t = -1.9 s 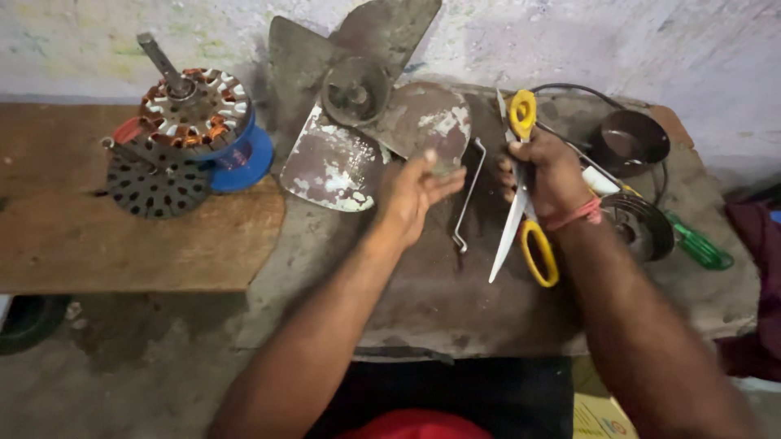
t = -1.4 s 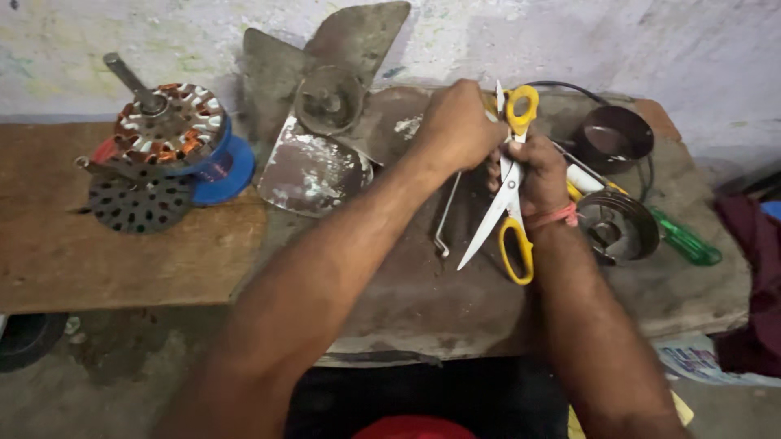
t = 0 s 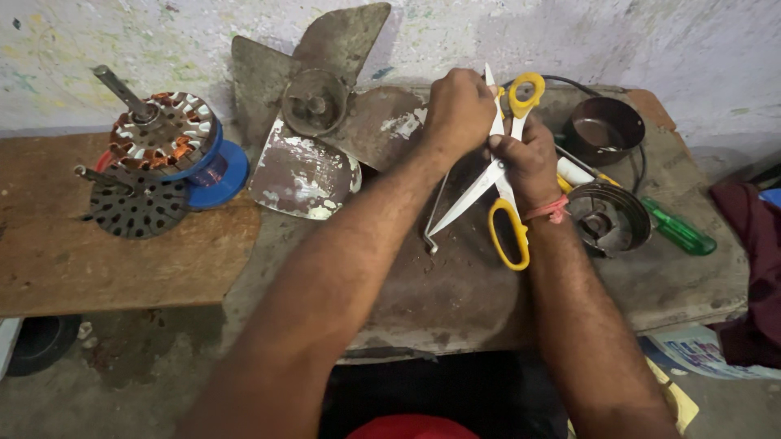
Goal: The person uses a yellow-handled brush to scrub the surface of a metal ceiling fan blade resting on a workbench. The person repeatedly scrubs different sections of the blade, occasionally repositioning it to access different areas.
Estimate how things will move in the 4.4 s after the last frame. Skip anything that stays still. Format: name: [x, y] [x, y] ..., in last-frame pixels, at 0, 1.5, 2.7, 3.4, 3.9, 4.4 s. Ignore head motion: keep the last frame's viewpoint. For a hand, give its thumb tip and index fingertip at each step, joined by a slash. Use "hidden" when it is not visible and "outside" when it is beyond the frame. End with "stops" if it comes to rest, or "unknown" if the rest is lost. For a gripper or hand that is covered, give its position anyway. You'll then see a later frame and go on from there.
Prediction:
yellow-handled scissors: [500, 166] [507, 172] [466, 132] [458, 143] [440, 176] [453, 172]
left hand: [487, 86]/[487, 90] [469, 2]/[454, 20] [380, 155]/[386, 140] [376, 160]/[380, 147] [384, 163]/[389, 149] [351, 134]/[379, 126]
right hand: [500, 143]/[493, 121] [507, 142]/[501, 124] [423, 116]/[428, 96] [404, 135]/[421, 116] [400, 177]/[402, 151] [419, 168]/[424, 153]

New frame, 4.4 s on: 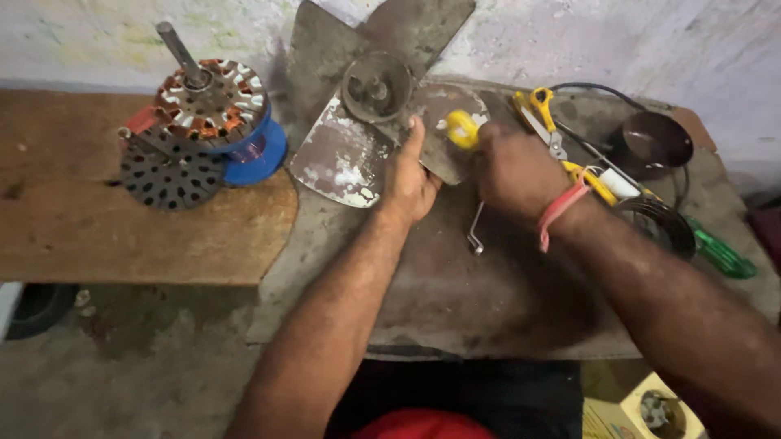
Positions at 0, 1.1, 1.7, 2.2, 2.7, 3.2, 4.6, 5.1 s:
metal four-blade fan: [376, 87] [383, 87] [377, 84] [380, 90] [353, 90] [363, 90] [356, 85] [355, 82]
yellow-handled scissors: [519, 171] [533, 161] [510, 186] [514, 204] [550, 157] [525, 200] [520, 184] [513, 196]
left hand: [413, 120]/[438, 115] [422, 128]/[442, 123] [421, 122]/[447, 127] [413, 125]/[438, 121] [412, 124]/[425, 109] [410, 123]/[428, 114] [396, 117]/[418, 109] [393, 117]/[418, 107]
right hand: [483, 162]/[489, 147] [503, 151]/[511, 134] [480, 175]/[488, 162] [485, 196]/[491, 182] [522, 130]/[529, 118] [476, 180]/[489, 172] [478, 164]/[485, 152] [474, 179]/[481, 170]

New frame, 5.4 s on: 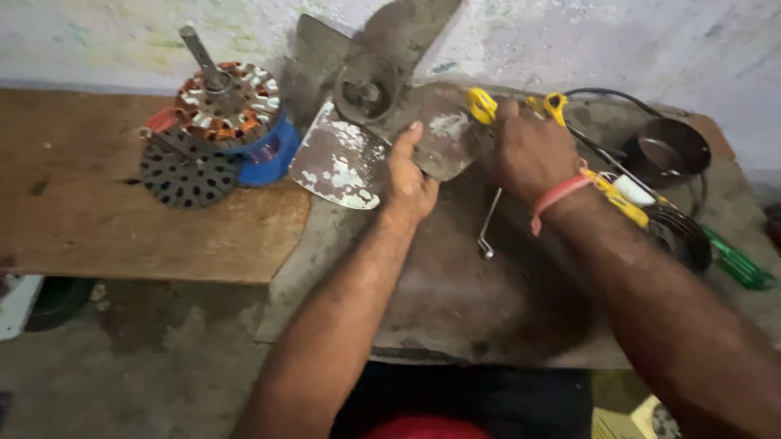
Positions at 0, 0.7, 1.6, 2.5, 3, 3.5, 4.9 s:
metal four-blade fan: [366, 91] [374, 87] [368, 86] [370, 91] [387, 90] [408, 96] [414, 96]
yellow-handled scissors: [541, 154] [544, 149] [532, 182] [584, 149] [568, 169] stops
small dark scouring pad: hidden hidden hidden [489, 133] [506, 128] [491, 132] [466, 138]
left hand: [412, 127]/[426, 118] [419, 135]/[436, 124] [412, 132]/[431, 124] [415, 132]/[429, 123] [441, 141]/[452, 133] [458, 154]/[465, 159] [463, 169]/[464, 168]
right hand: [474, 140]/[510, 123] [495, 135]/[509, 114] [492, 159]/[500, 149] [559, 119]/[569, 111] [487, 138]/[508, 125] [492, 135]/[488, 116] [473, 137]/[463, 127]

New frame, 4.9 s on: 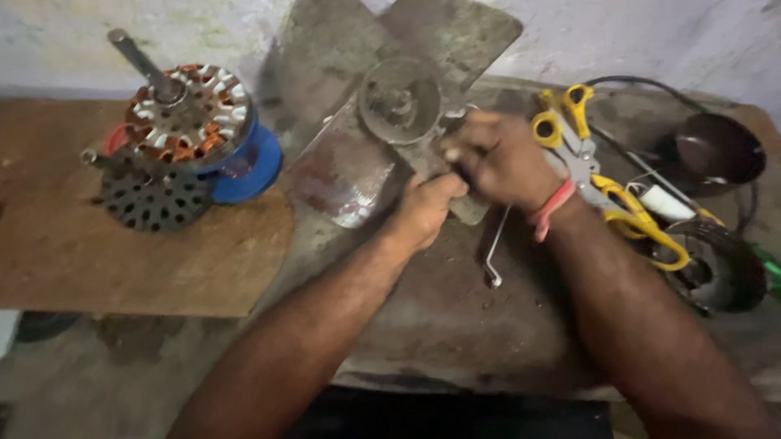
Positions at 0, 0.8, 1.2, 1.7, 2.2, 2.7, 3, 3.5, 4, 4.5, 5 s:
yellow-handled scissors: [582, 183] [582, 183] [582, 183] [582, 183] [582, 183] [582, 183] [582, 183] [582, 183] [582, 183] [582, 185] [590, 161]
small dark scouring pad: [459, 151] [479, 127] [464, 149] [477, 142] [482, 145] [532, 116] [480, 146] [463, 157] [512, 121] [509, 176] hidden
left hand: [461, 182]/[461, 180] [460, 181]/[464, 184] [456, 179]/[459, 182] [460, 178]/[461, 180] [463, 178]/[463, 181] [462, 178]/[463, 178] [464, 179]/[467, 175] [467, 181]/[472, 183] [462, 179]/[467, 170] [457, 173]/[460, 168] [462, 172]/[469, 161]
right hand: [469, 148]/[457, 137] [475, 130]/[468, 120] [469, 153]/[464, 147] [475, 148]/[470, 135] [482, 145]/[480, 136] [524, 122]/[522, 113] [478, 143]/[481, 136] [469, 166]/[464, 154] [504, 134]/[498, 123] [556, 161]/[574, 137] [552, 138]/[572, 116]

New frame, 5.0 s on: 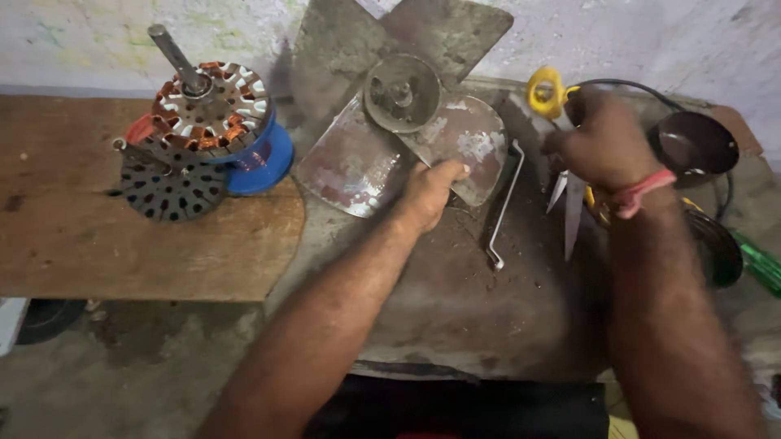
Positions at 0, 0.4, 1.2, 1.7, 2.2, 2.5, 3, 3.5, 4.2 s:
yellow-handled scissors: [578, 152] [572, 157] [575, 183] [550, 177] [566, 161] [567, 170] [537, 184] [547, 175] [539, 168]
right hand: [544, 134]/[561, 115] [535, 136]/[539, 114] [532, 149]/[544, 134] [493, 163]/[516, 148] [510, 153]/[528, 150] [514, 155]/[530, 147] [499, 166]/[515, 159] [503, 162]/[522, 158] [492, 152]/[509, 148]

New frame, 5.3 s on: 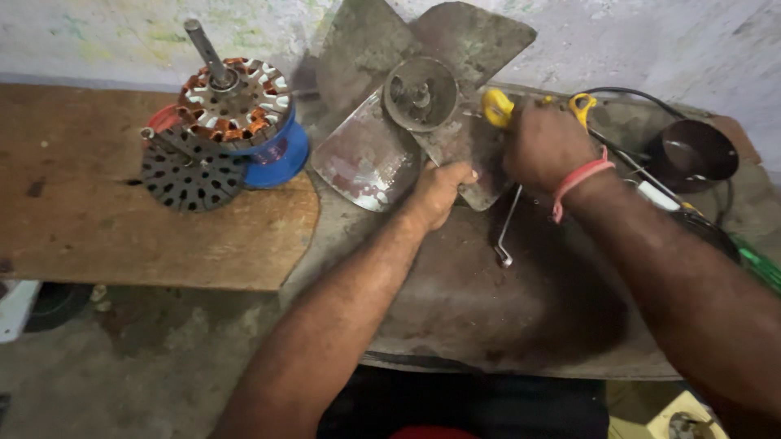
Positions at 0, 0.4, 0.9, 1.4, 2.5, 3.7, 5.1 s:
metal four-blade fan: [421, 94] [421, 96] [408, 87] [416, 90] [400, 93] [386, 91] [394, 91]
yellow-handled scissors: [553, 150] [547, 170] [536, 184] [592, 185] [581, 155] [553, 176] [573, 164]
left hand: [472, 171]/[472, 171] [471, 170]/[474, 163] [460, 166]/[469, 158] [463, 135]/[483, 129] [452, 135]/[469, 124] [440, 126]/[454, 116] [443, 128]/[456, 122]
right hand: [513, 148]/[524, 135] [507, 164]/[525, 151] [489, 176]/[511, 166] [550, 151]/[559, 160] [523, 139]/[546, 130] [521, 153]/[527, 137] [535, 145]/[543, 130]

